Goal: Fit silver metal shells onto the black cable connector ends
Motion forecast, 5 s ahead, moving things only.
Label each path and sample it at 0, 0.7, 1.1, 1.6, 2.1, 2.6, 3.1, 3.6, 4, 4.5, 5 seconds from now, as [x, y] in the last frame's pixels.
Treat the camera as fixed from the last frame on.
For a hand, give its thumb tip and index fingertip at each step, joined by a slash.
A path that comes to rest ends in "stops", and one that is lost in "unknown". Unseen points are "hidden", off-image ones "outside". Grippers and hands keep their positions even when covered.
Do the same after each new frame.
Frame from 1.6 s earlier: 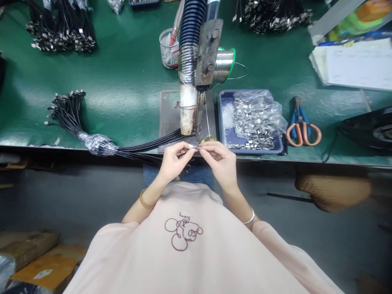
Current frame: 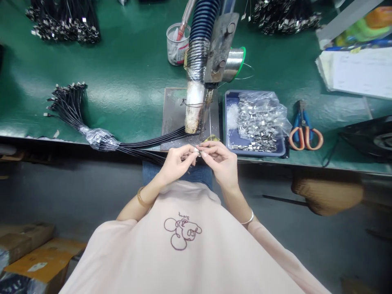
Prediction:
black cable with connector: [189, 154] [188, 146] [188, 145] [187, 143] [187, 144] [188, 144] [187, 144] [187, 146] [188, 146] [188, 147] [187, 151]
silver metal shell: [199, 150] [201, 144] [201, 143] [200, 141] [200, 143] [200, 142] [199, 143] [200, 143] [200, 142] [200, 144] [199, 149]
left hand: [201, 152]/[196, 161] [205, 146]/[199, 149] [205, 144]/[198, 148] [203, 142]/[199, 145] [201, 144]/[197, 147] [199, 144]/[197, 146] [197, 145]/[196, 147] [198, 146]/[197, 149] [199, 145]/[198, 146] [199, 148]/[198, 150] [203, 150]/[195, 158]
right hand: [200, 152]/[201, 155] [208, 147]/[206, 150] [205, 148]/[201, 152] [204, 146]/[201, 150] [203, 148]/[201, 153] [204, 146]/[201, 149] [203, 148]/[202, 153] [203, 146]/[201, 150] [203, 145]/[200, 148] [204, 146]/[203, 149] [206, 148]/[206, 151]

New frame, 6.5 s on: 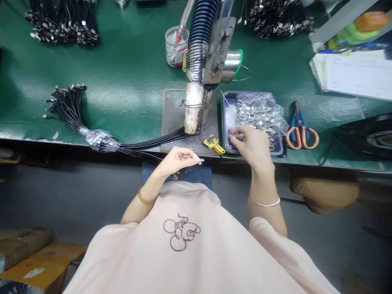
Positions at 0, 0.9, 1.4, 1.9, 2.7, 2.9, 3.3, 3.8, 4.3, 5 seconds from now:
solder wire: [227, 105] [223, 104] [224, 105] [214, 123] stops
black cable with connector: [189, 157] [188, 152] [189, 153] [189, 152] [192, 154] [192, 154] [192, 155] [192, 154] [191, 155] [189, 148]
silver metal shell: hidden hidden hidden [210, 151] [204, 148] [204, 148] [203, 149] [203, 149] [202, 150] [202, 145]
left hand: [206, 161]/[198, 165] [204, 152]/[198, 155] [204, 154]/[197, 159] [197, 152]/[194, 156] [197, 154]/[192, 159] [197, 154]/[192, 159] [197, 154]/[193, 159] [197, 155]/[193, 159] [196, 155]/[193, 160] [204, 148]/[201, 149]
right hand: [231, 137]/[228, 137] [235, 136]/[235, 139] [233, 135]/[231, 136] [212, 151]/[211, 152] [204, 146]/[203, 154] [204, 146]/[203, 154] [203, 147]/[204, 156] [203, 147]/[205, 157] [202, 148]/[204, 158] [207, 150]/[206, 154]

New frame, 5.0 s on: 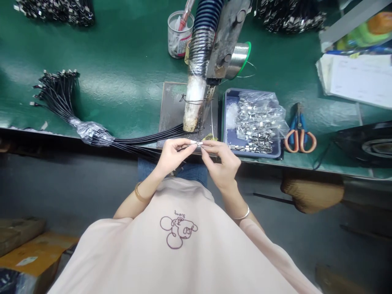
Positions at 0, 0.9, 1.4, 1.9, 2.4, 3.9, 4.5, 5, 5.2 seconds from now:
solder wire: [212, 123] [210, 122] [222, 122] [236, 94] [230, 103] [205, 128] [208, 126] [201, 132] [211, 132]
black cable with connector: [186, 146] [185, 143] [188, 159] hidden hidden hidden hidden hidden hidden
silver metal shell: [200, 144] [198, 140] [198, 160] hidden hidden hidden hidden hidden hidden
left hand: [201, 147]/[198, 148] [199, 143]/[194, 146] [198, 164]/[191, 165] [184, 138]/[186, 139] [193, 156]/[192, 160] [203, 150]/[190, 160] [198, 151]/[196, 156] [202, 151]/[192, 156] [201, 150]/[194, 151]
right hand: [204, 149]/[203, 153] [201, 145]/[200, 151] [222, 154]/[221, 157] [245, 138]/[253, 146] [238, 140]/[241, 142] [202, 145]/[200, 149] [200, 150]/[197, 152] [199, 150]/[196, 151] [208, 150]/[204, 150]

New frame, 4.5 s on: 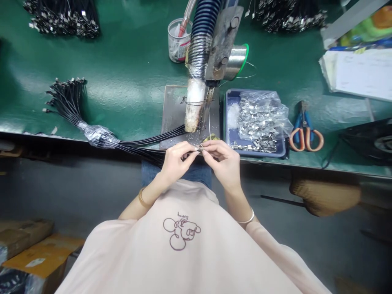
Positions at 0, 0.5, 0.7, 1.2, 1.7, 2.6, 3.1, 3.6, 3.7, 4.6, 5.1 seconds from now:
solder wire: [209, 127] [203, 133] [213, 132] [213, 124] stops
black cable with connector: [188, 154] [185, 152] [186, 150] [186, 147] [186, 144] [187, 143] [187, 142] [186, 142] [187, 143] stops
silver metal shell: [200, 149] [198, 148] [199, 149] [200, 144] stops
left hand: [200, 151]/[198, 156] [204, 151]/[195, 156] [203, 150]/[196, 151] [203, 145]/[197, 149] [203, 143]/[198, 146] [202, 144]/[197, 145] [201, 143]/[199, 144] [202, 143]/[197, 145] [202, 143]/[198, 145] stops
right hand: [203, 151]/[200, 153] [201, 150]/[199, 151] [211, 150]/[206, 150] [204, 149]/[203, 152] stops

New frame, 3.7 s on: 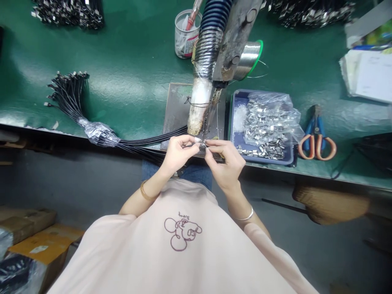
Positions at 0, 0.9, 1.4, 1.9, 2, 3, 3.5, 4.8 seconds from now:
solder wire: [217, 125] [216, 125] [218, 125] [216, 127] [216, 128] [238, 98] [219, 125] [219, 125]
left hand: [204, 146]/[200, 147] [202, 147]/[199, 148] [202, 147]/[199, 148] [201, 150]/[198, 153] [201, 150]/[198, 155] [206, 160]/[197, 160] [200, 154]/[195, 157] [200, 157]/[195, 159]
right hand: [207, 148]/[206, 154] [206, 147]/[205, 152] [206, 149]/[206, 155] [207, 151]/[205, 154] [208, 150]/[208, 153] [240, 135]/[240, 136] [210, 151]/[207, 154] [205, 150]/[205, 159]

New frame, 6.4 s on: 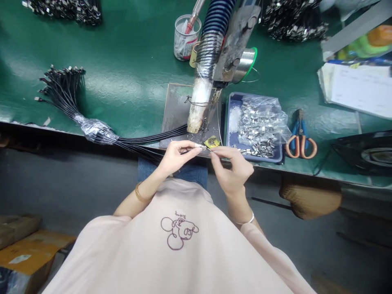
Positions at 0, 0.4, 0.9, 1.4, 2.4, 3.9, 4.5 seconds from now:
solder wire: [219, 127] [217, 126] [214, 126] [215, 126] [236, 98] [209, 132] [210, 133]
left hand: [206, 151]/[202, 152] [206, 147]/[201, 150] [202, 142]/[199, 148] [200, 145]/[197, 150] [186, 132]/[187, 137] [203, 153]/[199, 156] [203, 152]/[198, 151]
right hand: [212, 151]/[211, 154] [206, 151]/[203, 154] [205, 147]/[203, 151] [203, 150]/[202, 155] [235, 143]/[238, 145] [204, 151]/[201, 154] [214, 150]/[209, 150]

